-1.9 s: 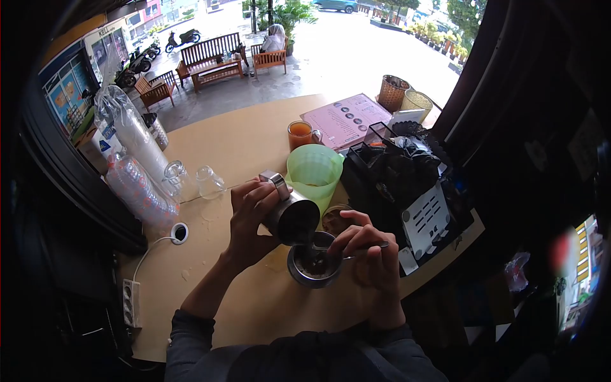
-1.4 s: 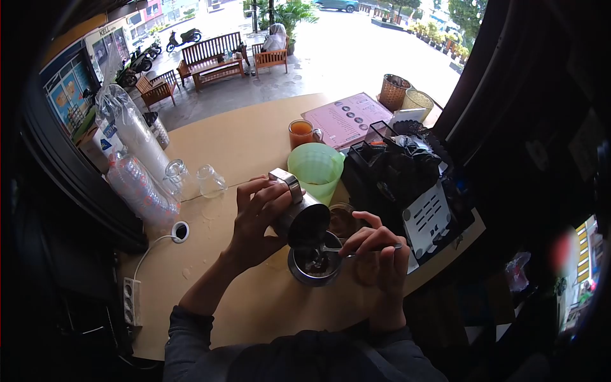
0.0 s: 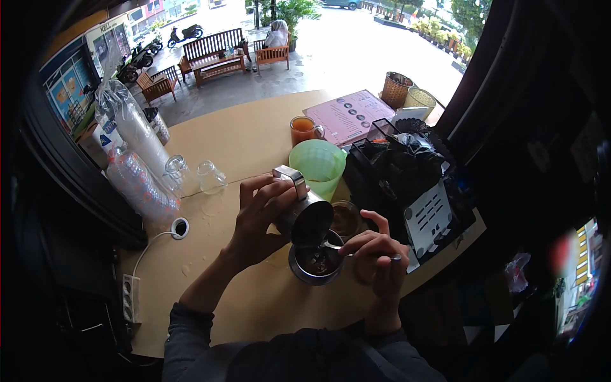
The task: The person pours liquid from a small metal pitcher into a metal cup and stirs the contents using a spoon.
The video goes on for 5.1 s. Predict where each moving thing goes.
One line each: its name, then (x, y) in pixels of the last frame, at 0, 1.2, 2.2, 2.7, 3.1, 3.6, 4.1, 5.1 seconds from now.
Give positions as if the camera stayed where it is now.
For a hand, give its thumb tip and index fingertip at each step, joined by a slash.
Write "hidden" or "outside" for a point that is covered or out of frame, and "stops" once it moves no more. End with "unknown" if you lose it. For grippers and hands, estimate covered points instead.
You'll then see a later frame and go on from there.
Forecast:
metal spoon: (349, 250) (337, 269) (354, 253) (362, 271) (359, 261) (350, 256) (340, 261) (351, 255)
right hand: (386, 262)/(356, 257) (326, 301)/(337, 277) (403, 254)/(367, 258) (417, 300)/(376, 279) (376, 283)/(363, 270) (373, 291)/(349, 262) (384, 281)/(346, 265) (381, 291)/(348, 257)

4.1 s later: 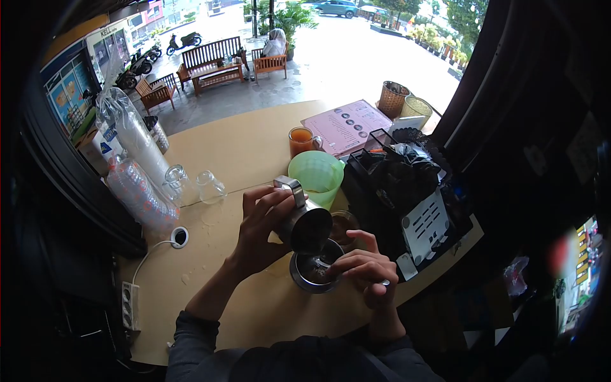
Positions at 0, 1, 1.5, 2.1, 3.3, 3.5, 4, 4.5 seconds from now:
metal spoon: (340, 270) (350, 263) (346, 270) (345, 279) (349, 274) (344, 278) (336, 273) (349, 266)
right hand: (383, 289)/(345, 273) (380, 298)/(347, 266) (360, 308)/(345, 275) (349, 323)/(347, 291) (366, 311)/(354, 282) (361, 311)/(347, 284) (360, 310)/(341, 283) (380, 291)/(353, 273)

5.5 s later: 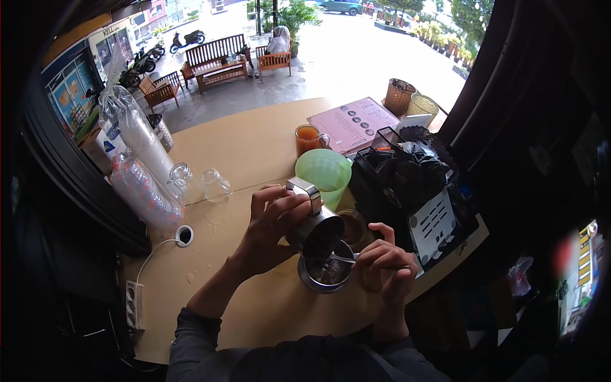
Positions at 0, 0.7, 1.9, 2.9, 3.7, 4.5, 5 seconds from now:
small steel pitcher: (315, 228) (315, 227) (314, 229) (271, 218) (273, 227) stops
metal spoon: (360, 263) (355, 263) (362, 265) (348, 270) (364, 269) (355, 279) (353, 255)
left hand: (310, 245)/(318, 205) (309, 243)/(315, 206) (308, 245)/(315, 205) (288, 235)/(270, 209) (287, 246)/(252, 215) (328, 290)/(328, 237) (320, 294)/(332, 240)
right hand: (412, 273)/(367, 270) (407, 271)/(365, 269) (399, 290)/(364, 274) (369, 300)/(351, 277) (405, 307)/(371, 278) (387, 309)/(364, 287) (397, 292)/(366, 273)

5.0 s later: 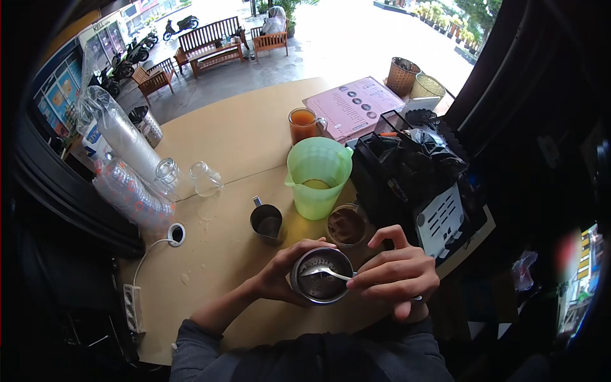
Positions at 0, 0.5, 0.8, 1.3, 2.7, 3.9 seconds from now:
metal spoon: (352, 280) (353, 269) (352, 276) (346, 292) stops
right hand: (401, 329)/(367, 298) (407, 302)/(366, 283) (388, 319)/(359, 289) (350, 339)/(348, 306) (344, 334)/(352, 307) (386, 327)/(354, 293)

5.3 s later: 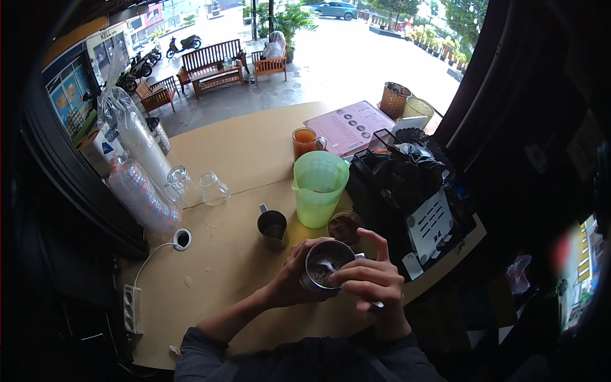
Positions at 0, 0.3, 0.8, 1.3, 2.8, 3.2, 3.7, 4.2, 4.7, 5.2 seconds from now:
small steel pitcher: (272, 227) (272, 227) (272, 227) (272, 227) (290, 218) (311, 222) (322, 228) (326, 232) (329, 235) (324, 227)
metal spoon: (341, 277) (348, 272) (352, 276) (360, 272) (372, 269) (383, 267) (383, 267) (383, 265) (383, 266) (382, 276)
left hand: (333, 294)/(329, 241) (334, 293)/(327, 241) (336, 294)/(325, 240) (338, 295)/(295, 235) (314, 240)/(282, 182) (329, 255)/(311, 182) (328, 267)/(333, 196) (327, 267)/(343, 208) (327, 271)/(344, 214) (330, 267)/(336, 201)
right hand: (347, 307)/(347, 281) (367, 297)/(352, 276) (380, 295)/(357, 276) (384, 307)/(365, 282) (418, 283)/(383, 270) (442, 272)/(408, 262) (440, 266)/(405, 262) (439, 264)/(404, 260) (436, 264)/(404, 260) (412, 299)/(394, 272)

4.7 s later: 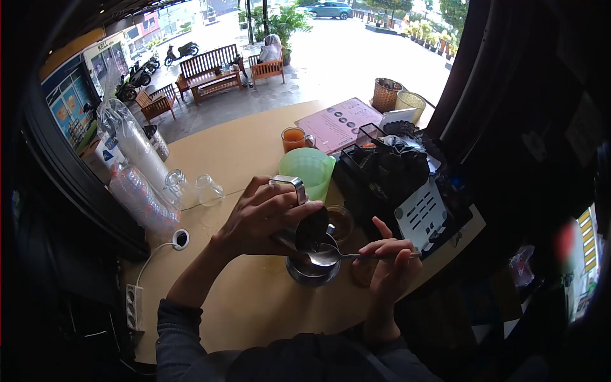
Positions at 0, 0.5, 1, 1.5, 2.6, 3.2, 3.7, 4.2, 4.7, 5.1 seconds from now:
small steel pitcher: (302, 224) (297, 217) (282, 213) (289, 220) (295, 226) (295, 225) (261, 209) (265, 222) stops
metal spoon: (358, 255) (354, 265) (343, 263) (340, 262) (347, 261) (344, 261) (334, 248) (332, 254) (331, 257) (334, 264)
left hand: (305, 261)/(315, 204) (308, 258)/(307, 191) (300, 246)/(286, 178) (302, 251)/(298, 187) (304, 256)/(315, 203) (303, 256)/(312, 203) (276, 216)/(250, 189) (279, 230)/(255, 209) (271, 242)/(244, 219) (306, 287)/(296, 213)
right hand: (413, 253)/(381, 250) (383, 288)/(370, 261) (342, 289)/(347, 266) (341, 288)/(344, 267) (372, 278)/(358, 260) (359, 267)/(354, 261) (338, 259)/(338, 255) (339, 265)/(337, 260) (332, 269)/(336, 268) (338, 269)/(339, 264)

